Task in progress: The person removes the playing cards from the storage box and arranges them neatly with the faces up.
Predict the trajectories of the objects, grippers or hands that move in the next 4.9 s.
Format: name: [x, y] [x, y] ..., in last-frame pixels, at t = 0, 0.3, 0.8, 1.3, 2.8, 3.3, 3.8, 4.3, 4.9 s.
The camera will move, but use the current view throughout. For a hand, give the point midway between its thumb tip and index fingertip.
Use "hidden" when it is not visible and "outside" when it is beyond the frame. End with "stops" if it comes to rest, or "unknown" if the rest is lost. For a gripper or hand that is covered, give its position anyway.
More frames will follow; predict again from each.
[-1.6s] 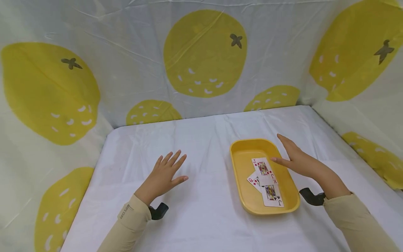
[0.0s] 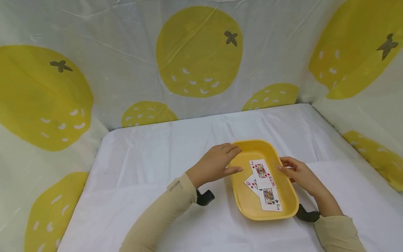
jack of diamonds card: [261, 170] [261, 170] [269, 175] [266, 172] [215, 171] [219, 172] stops
left hand: [246, 161] [272, 164] [270, 175] [266, 168] [217, 161] [220, 164] [222, 158] [249, 145] [274, 157]

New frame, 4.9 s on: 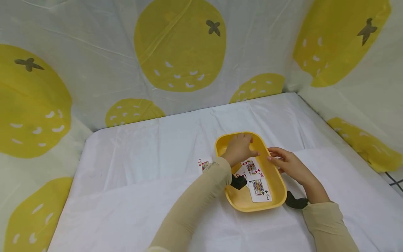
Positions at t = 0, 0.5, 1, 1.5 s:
king of diamonds card: [252, 169] [256, 169] [254, 166] [255, 159]
left hand: [261, 149] [257, 165] [257, 159] [260, 148]

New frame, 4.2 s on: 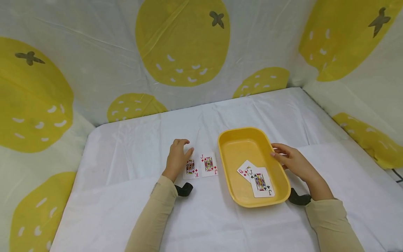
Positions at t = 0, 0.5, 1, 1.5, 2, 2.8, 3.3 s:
jack of spades card: [261, 182] [261, 182] [261, 182] [262, 185] [258, 178] [244, 148] [206, 148]
left hand: [196, 146] [225, 137] [260, 141] [269, 174] [261, 171] [246, 137] [207, 134]

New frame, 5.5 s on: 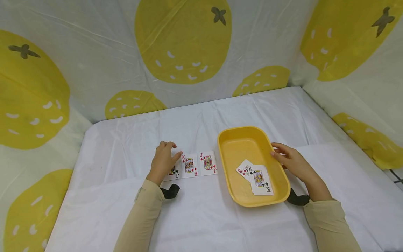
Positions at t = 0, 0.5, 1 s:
left hand: [183, 151] [219, 139] [255, 141]

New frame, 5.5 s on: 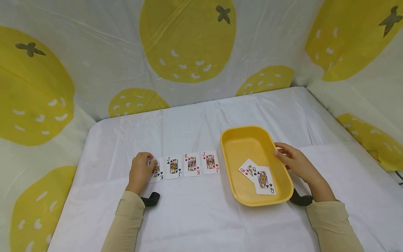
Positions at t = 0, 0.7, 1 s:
left hand: [158, 160] [186, 143] [214, 136]

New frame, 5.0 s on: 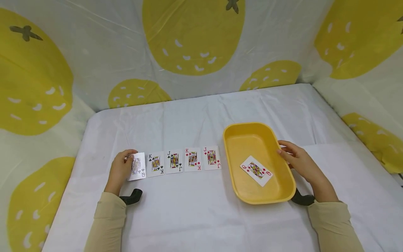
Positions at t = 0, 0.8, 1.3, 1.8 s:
left hand: [137, 154] [141, 157] [166, 141] [209, 131]

